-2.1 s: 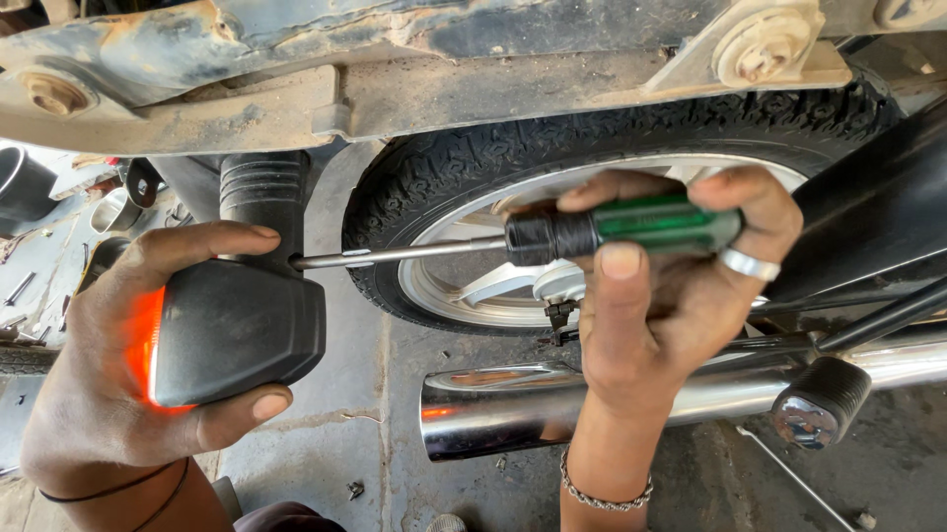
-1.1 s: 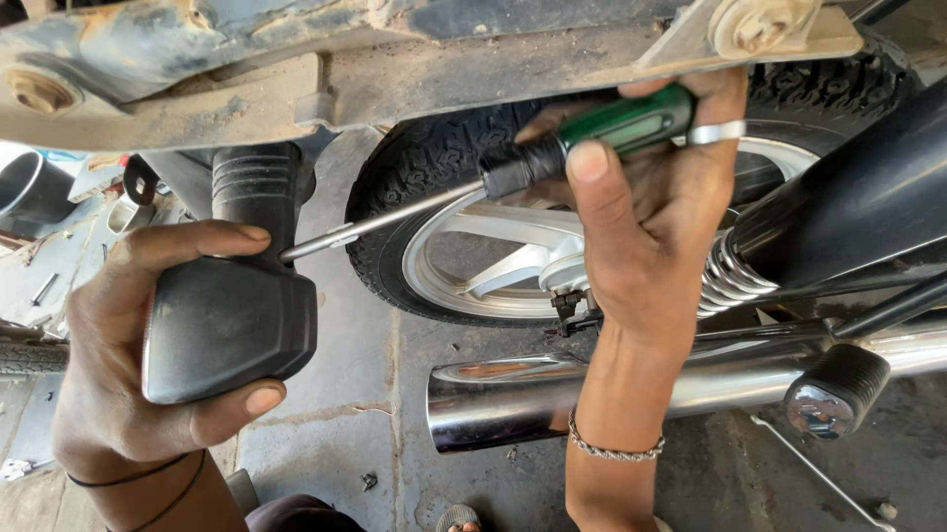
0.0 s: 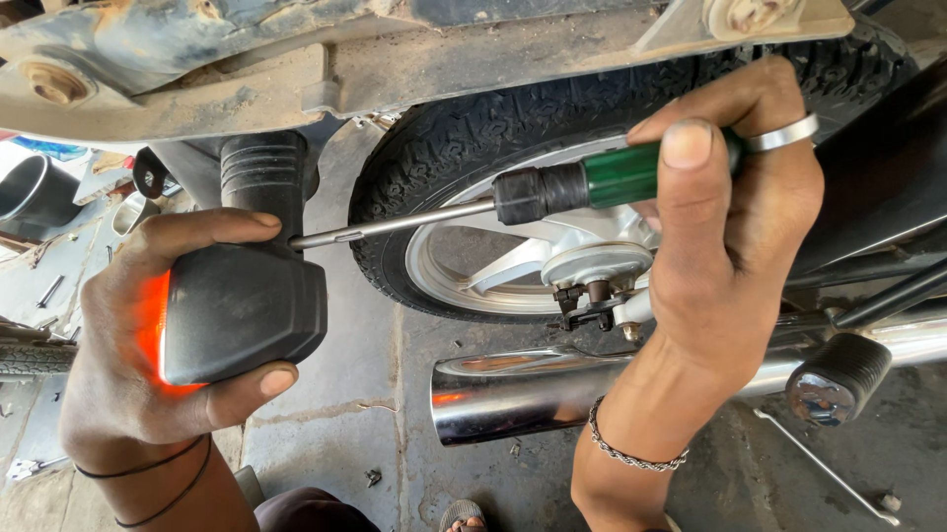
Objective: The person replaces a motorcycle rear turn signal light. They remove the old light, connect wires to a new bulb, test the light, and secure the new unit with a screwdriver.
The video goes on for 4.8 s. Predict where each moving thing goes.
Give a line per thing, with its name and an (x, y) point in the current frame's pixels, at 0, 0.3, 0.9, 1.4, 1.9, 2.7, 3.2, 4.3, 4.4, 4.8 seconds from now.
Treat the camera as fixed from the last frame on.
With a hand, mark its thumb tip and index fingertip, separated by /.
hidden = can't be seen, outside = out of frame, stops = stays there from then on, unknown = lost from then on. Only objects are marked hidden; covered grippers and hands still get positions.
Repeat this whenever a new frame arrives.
green-handled screwdriver: (539, 192) (536, 190) (528, 186) (530, 179) (533, 177) (542, 167) (559, 155) (752, 165) (781, 155) (759, 186)
clear turn signal lens: (158, 325) (164, 322) (159, 309) (170, 302) (174, 304) (184, 282) (183, 280) (505, 217) (499, 224) (478, 200)
left hand: (283, 366)/(253, 224) (278, 362)/(253, 223) (279, 359)/(252, 218) (285, 349)/(258, 207) (295, 349)/(264, 207) (236, 381)/(220, 209) (232, 380)/(221, 215) (557, 296)/(483, 147) (550, 313)/(486, 149) (517, 265)/(456, 142)
right hand: (693, 136)/(667, 167) (683, 156)/(674, 131) (628, 146)/(652, 128) (626, 159)/(631, 126) (642, 155)/(667, 111) (633, 146)/(684, 92) (706, 165)/(722, 91) (650, 139)/(660, 148) (670, 140)/(685, 145) (643, 176)/(665, 136)

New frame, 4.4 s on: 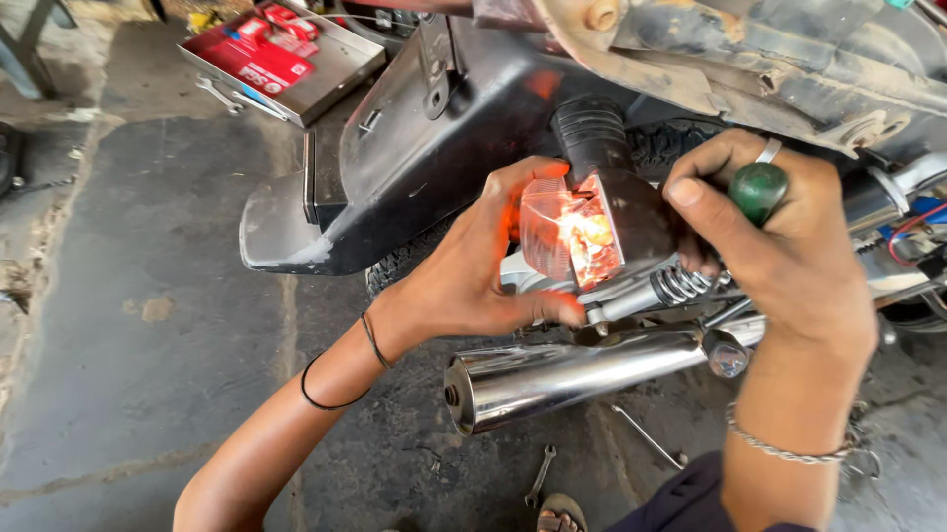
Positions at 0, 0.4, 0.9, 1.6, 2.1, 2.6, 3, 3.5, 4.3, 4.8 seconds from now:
green-handled screwdriver: (743, 210) (738, 223) (734, 223) (731, 221) (736, 253) (687, 206) (575, 224) (519, 217) (472, 225) (470, 230)
clear turn signal lens: (547, 229) (549, 206) (541, 207) (484, 222) (476, 226) (462, 228) (342, 193) (243, 187) (161, 182) (165, 167)
left hand: (577, 304)/(556, 168) (556, 264)/(563, 155) (552, 267)/(556, 152) (481, 251)/(496, 161) (547, 220)/(518, 220) (518, 207)/(516, 187) (396, 206)/(395, 184) (333, 191)/(298, 164) (266, 195)/(224, 173) (272, 192)/(218, 168)
right hand: (681, 191)/(679, 197) (670, 209)/(669, 189) (665, 206)/(659, 199) (672, 205)/(650, 206) (690, 200)/(665, 200) (630, 185)/(616, 176) (518, 202)/(507, 188) (469, 197)/(459, 179) (420, 214)/(420, 176) (420, 216)/(421, 170)

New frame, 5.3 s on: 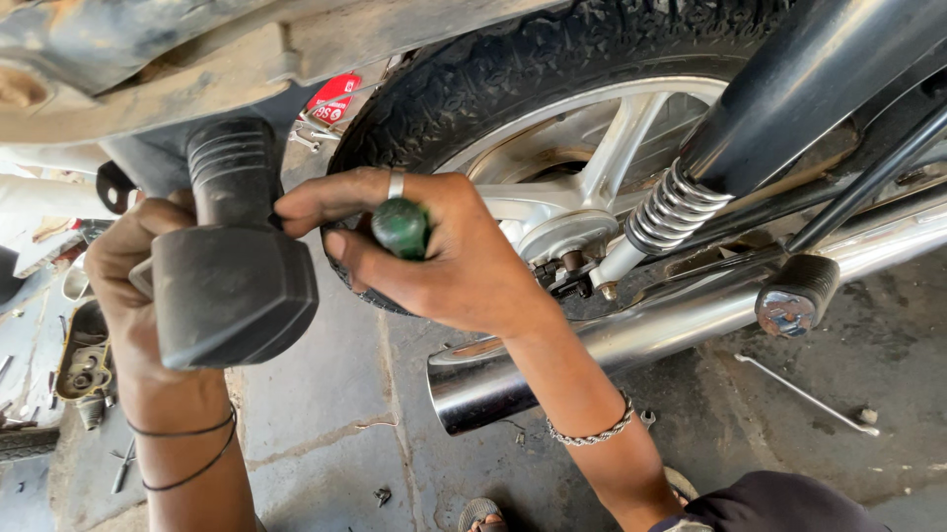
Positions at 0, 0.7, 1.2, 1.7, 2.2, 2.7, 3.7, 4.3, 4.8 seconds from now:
green-handled screwdriver: (401, 233) (678, 181) outside hidden (182, 255) hidden hidden (798, 65) (881, 53)
clear turn signal lens: (142, 278) (419, 182) (442, 175) (542, 180) (575, 161) (568, 161) (555, 160) (482, 191) (523, 168)
left hand: (214, 256)/(211, 264) (473, 144)/(453, 160) (491, 172)/(486, 164) (560, 130)/(562, 121) (595, 108)/(628, 67) (628, 65)/(667, 35) (563, 106)/(571, 99) (495, 163)/(503, 132) (535, 128)/(551, 99)
right hand: (342, 250)/(310, 217) (605, 171)/(597, 103) outside unknown

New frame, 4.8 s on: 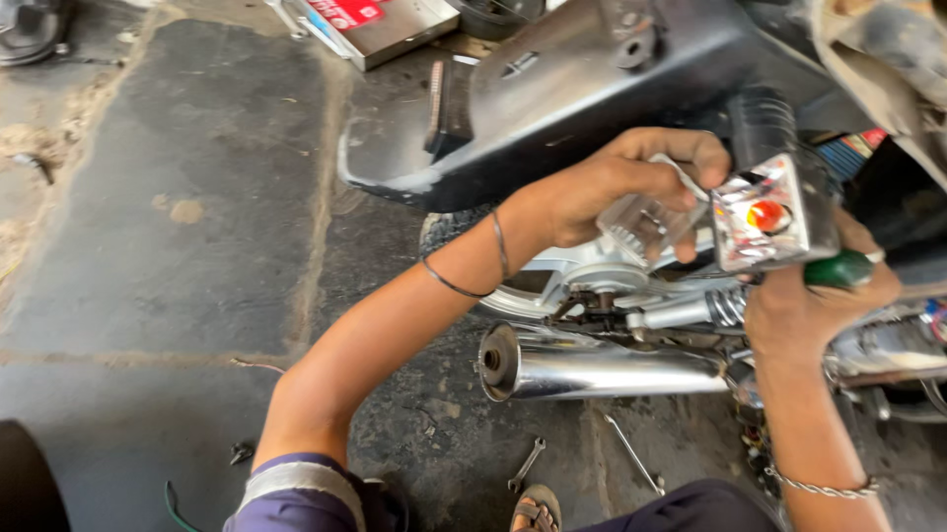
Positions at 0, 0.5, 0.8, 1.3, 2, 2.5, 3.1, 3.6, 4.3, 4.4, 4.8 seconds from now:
green-handled screwdriver: (829, 272) (820, 214) (759, 209) (772, 230) (814, 226) (813, 224) (804, 223) (764, 216) (710, 210) stops
clear turn signal lens: (648, 217) (590, 219) (582, 175) (577, 170) (610, 185) (630, 187) (642, 191) (615, 197) (544, 185) stops
small black screw: hidden hidden hidden (716, 198) (756, 188) (755, 186) (744, 182) (693, 197) (638, 192) stops
left hand: (687, 199)/(707, 190) (645, 169)/(647, 169) (582, 234)/(593, 100) (571, 224)/(596, 103) (610, 246)/(636, 119) (621, 254)/(646, 126) (635, 279)/(652, 129) (624, 257)/(660, 131) (592, 258)/(595, 90) (594, 268)/(596, 77) (584, 269)/(580, 78)
right hand: (784, 229)/(792, 211) (769, 211)/(771, 189) (716, 204)/(703, 200) (725, 212)/(730, 210) (769, 210)/(772, 212) (769, 208)/(775, 210) (759, 203)/(765, 208) (720, 202)/(713, 200) (653, 205)/(658, 197) stops

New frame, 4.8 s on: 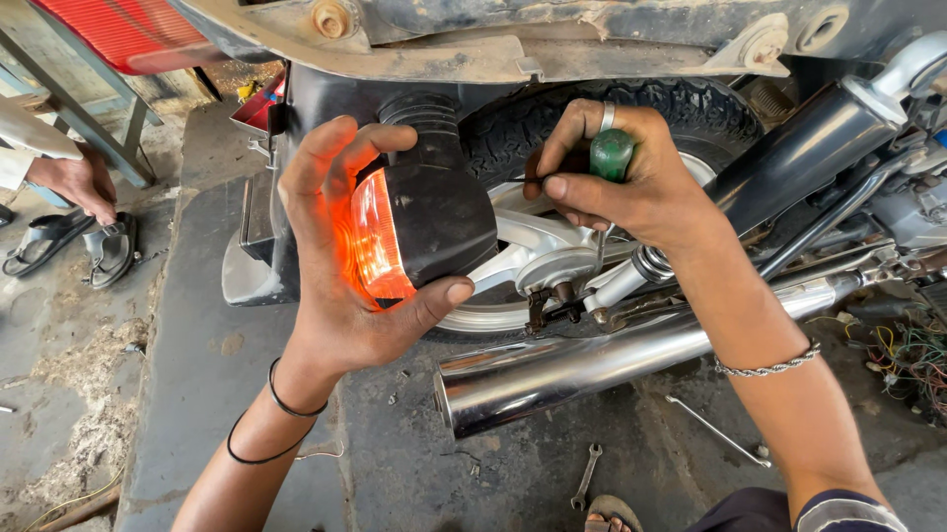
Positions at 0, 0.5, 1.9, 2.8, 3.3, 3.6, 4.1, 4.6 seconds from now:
green-handled screwdriver: (610, 166) (588, 197) (719, 268) (693, 260) (666, 221) (643, 218) (604, 170) (599, 155)
small black screw: (527, 180) (515, 231) (517, 305) (516, 295) (477, 259) (453, 236) (413, 199) (383, 191)
left hand: (473, 289)/(344, 139) (420, 357)/(298, 171) (503, 306)/(522, 299) (504, 296)/(523, 284) (473, 268)/(483, 256) (441, 258)/(452, 250) (429, 213)/(434, 184) (410, 211)/(423, 179)
right hand: (549, 186)/(551, 175) (539, 237)/(536, 222) outside/(937, 242) (944, 236)/(886, 232) (861, 212)/(745, 191) (684, 230)/(671, 187) (609, 190)/(602, 151) (609, 174)/(599, 133)

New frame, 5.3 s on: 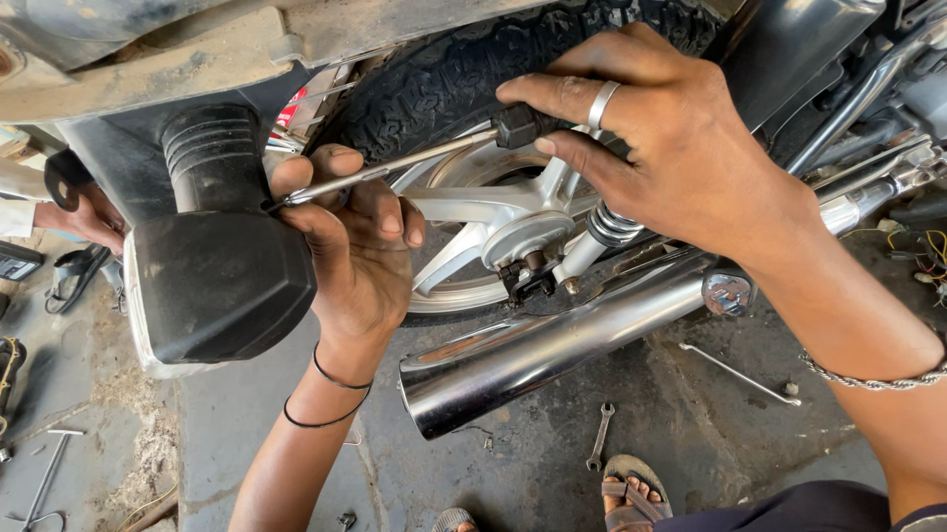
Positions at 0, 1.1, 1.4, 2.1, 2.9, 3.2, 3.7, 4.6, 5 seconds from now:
green-handled screwdriver: (521, 126) (511, 128) (508, 128) (460, 133) (499, 115) (523, 109) (503, 136) (506, 131) (501, 128)
clear turn signal lens: (136, 303) (136, 303) (136, 303) (120, 321) (174, 323) (188, 315) (173, 313) stops
left hand: (302, 225)/(313, 181) (312, 264)/(309, 220) (230, 423)/(169, 291) (254, 365)/(129, 267) (319, 409)/(169, 223) (350, 371)/(191, 188) (316, 345)/(70, 208) (308, 349)/(87, 238) (302, 350)/(95, 244)
right hand: (541, 144)/(512, 90) (529, 155)/(502, 100) (528, 148)/(503, 96) (510, 148)/(505, 102) (508, 146)/(495, 79) (527, 151)/(527, 79) (509, 179)/(501, 102) (519, 154)/(501, 99) (517, 158)/(510, 95)

